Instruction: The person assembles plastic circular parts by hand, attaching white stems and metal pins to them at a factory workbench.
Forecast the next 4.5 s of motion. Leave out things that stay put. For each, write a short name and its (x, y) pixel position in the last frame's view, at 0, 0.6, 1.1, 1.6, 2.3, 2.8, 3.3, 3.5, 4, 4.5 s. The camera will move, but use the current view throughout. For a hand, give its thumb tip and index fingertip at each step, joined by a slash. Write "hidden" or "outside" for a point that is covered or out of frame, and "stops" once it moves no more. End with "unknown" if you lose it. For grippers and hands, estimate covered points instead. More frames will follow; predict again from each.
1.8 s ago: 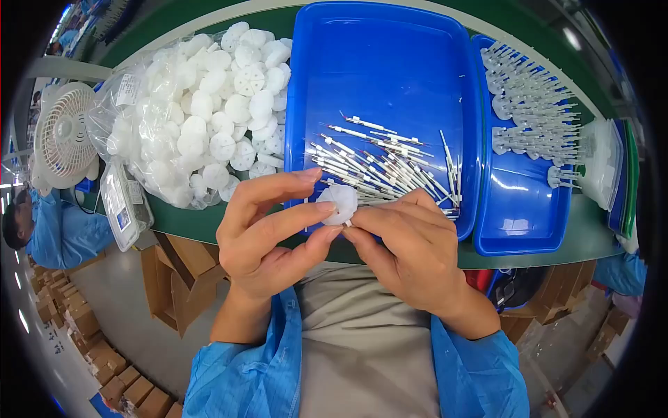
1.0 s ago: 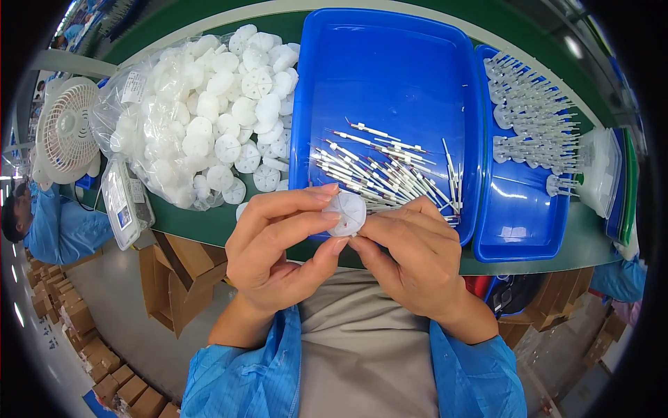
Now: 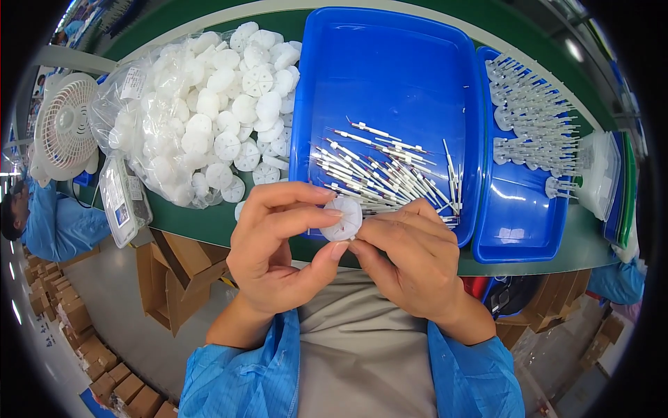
white perforated plastic disc: (342, 217) (298, 180) (331, 188) (336, 191) (337, 206) (338, 199) (307, 180) (315, 181) (326, 187) (328, 192)
white stem with metal pin: hidden (307, 223) (336, 226) (349, 225) (350, 242) (335, 231) (319, 219) (320, 227) (331, 233) (336, 228)
white stem with metal pin: hidden hidden (369, 208) (370, 212) (352, 217) (347, 218) (327, 214) (326, 221) (337, 228) (340, 227)
white stem with metal pin: hidden hidden hidden hidden hidden hidden hidden (351, 203) (364, 214) (368, 216)
left hand: (339, 239)/(333, 213) (281, 190)/(284, 165) (312, 201)/(313, 167) (320, 209)/(323, 185) (332, 214)/(327, 202) (329, 220)/(334, 191) (296, 194)/(291, 178) (301, 193)/(297, 172) (309, 200)/(312, 172) (311, 212)/(318, 186)
right hand: (351, 245)/(355, 227) (379, 201)/(383, 192) (365, 215)/(365, 193) (371, 219)/(366, 204) (354, 225)/(354, 215) (350, 226)/(351, 211) (360, 215)/(364, 205) (364, 212)/(365, 205) (365, 223)/(361, 205) (368, 226)/(362, 204)

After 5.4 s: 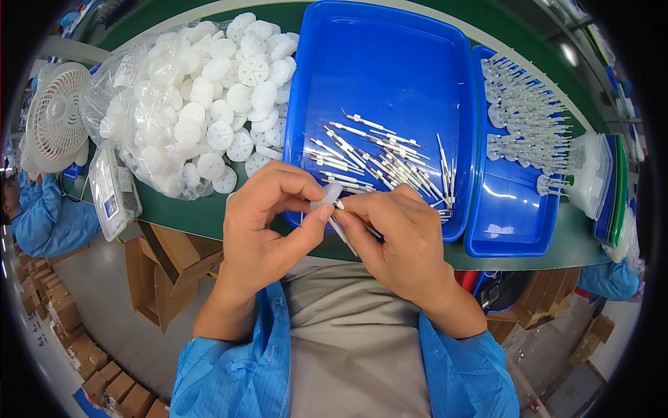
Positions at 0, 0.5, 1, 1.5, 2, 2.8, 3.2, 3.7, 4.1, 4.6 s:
white perforated plastic disc: (328, 195) (328, 192) (325, 193) (297, 169) (315, 178) (326, 186) (329, 194) stops
white stem with metal pin: (342, 236) (337, 236) (331, 236) (301, 215) (316, 225) (334, 222) (338, 240) (339, 239) hidden hidden
white stem with metal pin: hidden hidden hidden (312, 212) (322, 222) hidden hidden hidden hidden hidden
white stem with metal pin: (352, 215) (341, 210) (336, 213) (313, 206) (330, 222) hidden hidden hidden hidden hidden
white stem with metal pin: hidden hidden hidden hidden (349, 199) (355, 206) (347, 213) stops
left hand: (326, 208)/(320, 194) (324, 213)/(333, 185) (322, 214)/(312, 196) (282, 179)/(276, 160) (297, 187)/(301, 162) (309, 201)/(315, 177) (323, 208)/(315, 189) (326, 210)/(319, 194) (323, 219)/(330, 191) (324, 218)/(321, 196)
right hand: (341, 218)/(349, 212) (343, 217)/(344, 205) (341, 225)/(347, 205) (354, 202)/(356, 190) (350, 206)/(350, 193) (349, 213)/(354, 202) (342, 220)/(349, 210) stops

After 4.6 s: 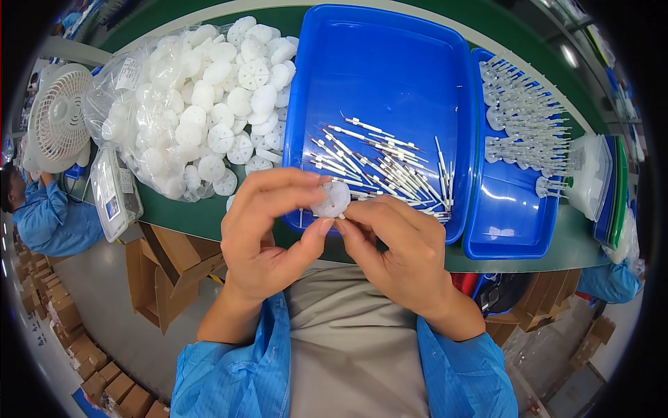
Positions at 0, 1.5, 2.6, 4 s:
white perforated plastic disc: (331, 199) (314, 180) (329, 197) (343, 195)
white stem with metal pin: hidden (326, 220) (344, 238) hidden
left hand: (323, 220)/(321, 199) (303, 197)/(307, 174) (326, 209)/(318, 195) (338, 216)/(335, 197)
right hand: (342, 227)/(345, 209) (359, 220)/(353, 196) (345, 224)/(355, 215) (365, 221)/(369, 202)

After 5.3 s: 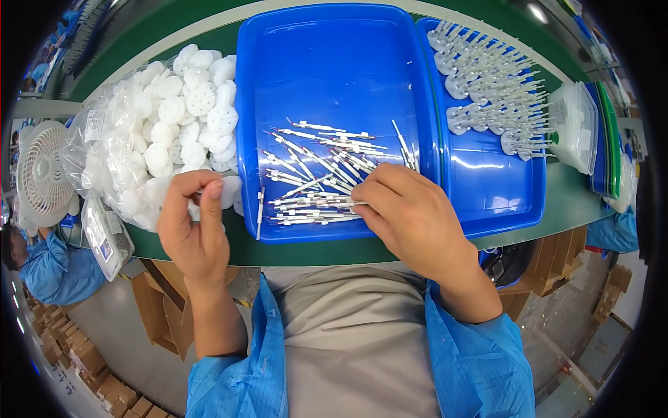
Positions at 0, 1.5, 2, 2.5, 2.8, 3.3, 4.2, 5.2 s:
white perforated plastic disc: (198, 195) (284, 192) (294, 197) (300, 202) (297, 199) (284, 191) (296, 192) (295, 197)
white stem with metal pin: (345, 204) (326, 205) (312, 209) (314, 209) (312, 212) (305, 216) (314, 216) hidden
white stem with metal pin: hidden hidden hidden hidden hidden hidden (330, 205) (311, 213)
left hand: (217, 181)/(215, 180) (277, 201)/(267, 179) (292, 213)/(282, 193) (299, 213)/(290, 198) (299, 216)/(290, 189) (283, 208)/(276, 190) (287, 212)/(283, 190) (291, 217)/(285, 193)
right hand: (365, 210)/(366, 202) (322, 212)/(325, 199) (315, 222)/(322, 212) (317, 219)/(322, 212) (316, 221)/(313, 205) (337, 201)/(339, 187) (326, 213)/(330, 204) (315, 220)/(313, 206)

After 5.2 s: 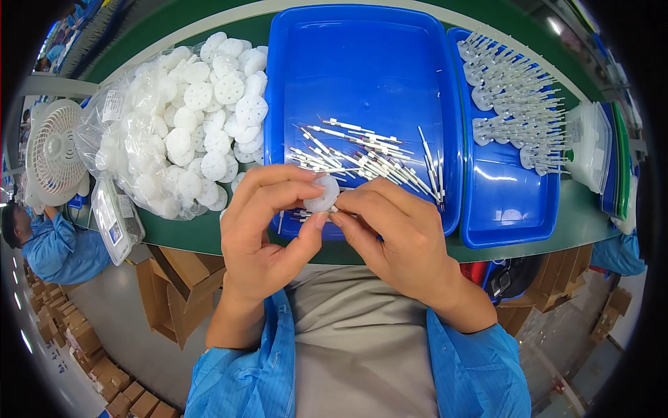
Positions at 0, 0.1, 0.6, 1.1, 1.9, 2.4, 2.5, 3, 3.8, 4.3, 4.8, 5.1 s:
white perforated plastic disc: (322, 193) (322, 195) (304, 181) (320, 189) (325, 193) (326, 201) (327, 202) (320, 195) (301, 178) (317, 186) (323, 199) (323, 204)
white stem with metal pin: hidden hidden (316, 218) (322, 234) (341, 224) (342, 242) (343, 242) (332, 234) (314, 221) (323, 231) (342, 237) (336, 249)
white stem with metal pin: (336, 211) (335, 212) (323, 212) (327, 231) (345, 222) hidden hidden hidden (317, 222) (329, 228) hidden hidden
white stem with metal pin: hidden hidden (368, 201) (353, 205) (353, 205) (340, 210) (340, 210) (334, 212) (324, 214) (336, 226) hidden hidden
white stem with metal pin: hidden hidden hidden hidden hidden hidden hidden hidden (355, 193) (354, 209) (348, 217) (347, 222)
left hand: (315, 213)/(312, 189) (316, 219)/(320, 195) (296, 198)/(290, 181) (298, 200)/(302, 179) (315, 211)/(314, 189) (321, 212)/(313, 199) (322, 213)/(314, 198) (317, 213)/(319, 191) (282, 195)/(276, 177) (302, 201)/(302, 174) (317, 213)/(312, 196) (317, 215)/(310, 201)
right hand: (339, 218)/(339, 204) (340, 219)/(338, 204) (366, 205)/(368, 193) (348, 209)/(357, 201) (346, 208)/(354, 202) (337, 217)/(346, 210) (337, 217)/(346, 210) (338, 221)/(338, 201) (364, 202)/(370, 191) (359, 217)/(356, 200) (346, 222)/(353, 215) (340, 223)/(349, 218)

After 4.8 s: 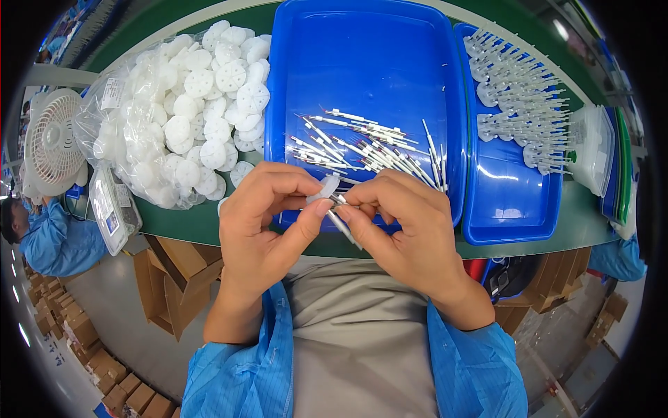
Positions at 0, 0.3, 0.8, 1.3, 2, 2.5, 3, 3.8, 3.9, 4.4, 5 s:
white perforated plastic disc: (325, 189) (324, 195) (322, 190) (321, 195) (296, 168) (306, 176) (316, 175) (324, 187) (325, 186) (325, 188) (323, 193)
white stem with metal pin: (343, 229) (337, 241) hidden hidden (303, 216) (304, 225) (328, 218) (342, 231) (342, 231) hidden hidden
white stem with metal pin: (350, 208) (348, 214) (340, 209) (336, 212) (322, 206) (330, 218) hidden hidden hidden hidden hidden
white stem with metal pin: hidden hidden hidden hidden hidden (347, 194) (358, 196) (348, 205) (348, 202) (341, 203) (338, 211)
left hand: (318, 203)/(313, 186) (318, 205)/(311, 191) (320, 208)/(313, 185) (319, 213)/(323, 180) (283, 183)/(276, 164) (287, 185)/(284, 159) (304, 194)/(305, 168) (323, 199)/(311, 182) (319, 198)/(310, 184) (323, 206)/(313, 189) (317, 213)/(322, 186)
right hand: (347, 213)/(355, 206) (341, 214)/(351, 210) (340, 216)/(344, 203) (340, 221)/(343, 203) (367, 193)/(370, 183) (356, 196)/(360, 188) (362, 205)/(360, 189) (347, 212)/(353, 202) (346, 210)/(352, 198) (342, 211)/(348, 198) (339, 219)/(343, 204)

